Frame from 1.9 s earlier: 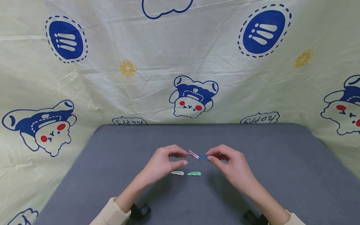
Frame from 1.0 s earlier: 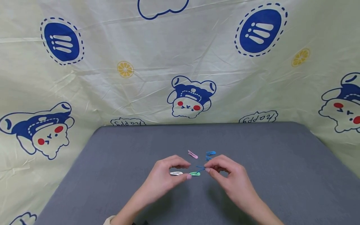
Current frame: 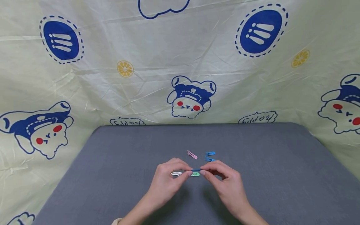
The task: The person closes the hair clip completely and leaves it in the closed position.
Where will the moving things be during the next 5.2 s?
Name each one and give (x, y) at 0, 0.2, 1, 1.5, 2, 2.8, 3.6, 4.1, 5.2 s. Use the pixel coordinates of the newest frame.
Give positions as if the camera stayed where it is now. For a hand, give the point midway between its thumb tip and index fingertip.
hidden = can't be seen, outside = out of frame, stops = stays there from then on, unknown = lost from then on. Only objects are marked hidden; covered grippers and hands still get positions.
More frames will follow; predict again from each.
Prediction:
blue snap hair clip: (196, 170) (196, 171) (197, 176) (197, 172) (197, 174) (204, 171) (207, 169) (209, 171) (209, 173)
left hand: (200, 171) (199, 171) (200, 175) (199, 173) (198, 172) (205, 170) (208, 170) (210, 172) (210, 174)
right hand: (207, 169) (207, 170) (207, 174) (208, 169) (205, 176) (211, 171) (215, 170) (217, 171) (218, 172)

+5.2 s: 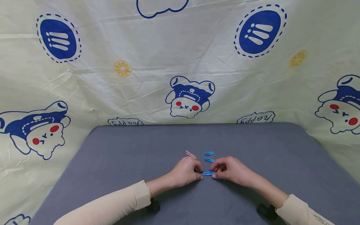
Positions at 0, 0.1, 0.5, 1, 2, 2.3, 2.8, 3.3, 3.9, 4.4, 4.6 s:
left hand: (208, 174) (209, 174) (208, 167) (209, 152) (208, 152) (208, 153) (207, 151) (203, 147) (197, 148) (194, 156) (196, 159)
right hand: (217, 172) (217, 172) (218, 167) (218, 157) (217, 151) (217, 152) (217, 151) (217, 149) (214, 149) (214, 153) (214, 157)

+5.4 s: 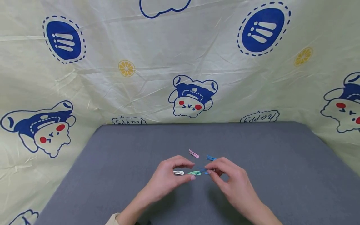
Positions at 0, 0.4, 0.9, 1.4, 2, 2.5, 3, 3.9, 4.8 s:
blue snap hair clip: (202, 171) (199, 173) (199, 173) (200, 173) (198, 178) (198, 176) (198, 174) (190, 174) (179, 180)
left hand: (202, 171) (205, 175) (204, 174) (204, 174) (201, 178) (200, 175) (199, 172) (189, 173) (179, 179)
right hand: (212, 171) (210, 173) (209, 174) (209, 172) (208, 178) (208, 176) (208, 172) (198, 175) (189, 181)

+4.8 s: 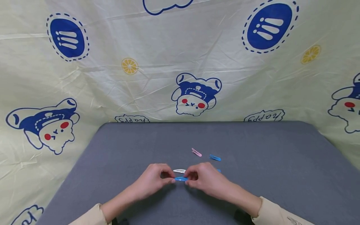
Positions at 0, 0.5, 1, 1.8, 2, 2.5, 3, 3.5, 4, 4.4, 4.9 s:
left hand: (182, 178) (180, 178) (180, 180) (180, 177) (180, 171) (192, 159) (206, 151) (213, 152) stops
right hand: (191, 180) (190, 180) (190, 181) (192, 180) (194, 180) (206, 176) (220, 168) (226, 159) stops

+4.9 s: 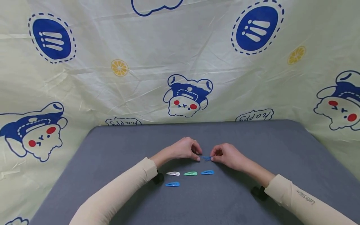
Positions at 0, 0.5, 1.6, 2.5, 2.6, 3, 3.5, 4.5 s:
blue snap hair clip: (208, 158) (206, 154) (200, 150) (196, 158) (196, 160) (196, 165) (195, 167) (193, 168)
left hand: (207, 156) (205, 150) (197, 149) (193, 159) (193, 160) (194, 165) (197, 168) (196, 168)
right hand: (217, 157) (216, 153) (210, 149) (206, 156) (207, 158) (207, 163) (205, 166) (203, 168)

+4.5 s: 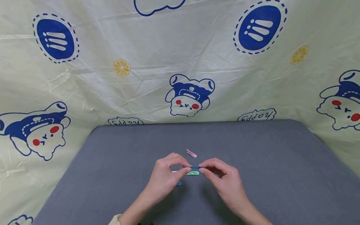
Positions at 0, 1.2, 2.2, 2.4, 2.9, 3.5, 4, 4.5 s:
blue snap hair clip: (195, 167) (197, 168) (195, 171) (195, 171) (194, 176) (193, 179) stops
left hand: (198, 168) (198, 170) (196, 171) (195, 172) (194, 177) (194, 181) stops
right hand: (205, 167) (207, 165) (205, 171) (203, 172) (202, 175) (202, 179) stops

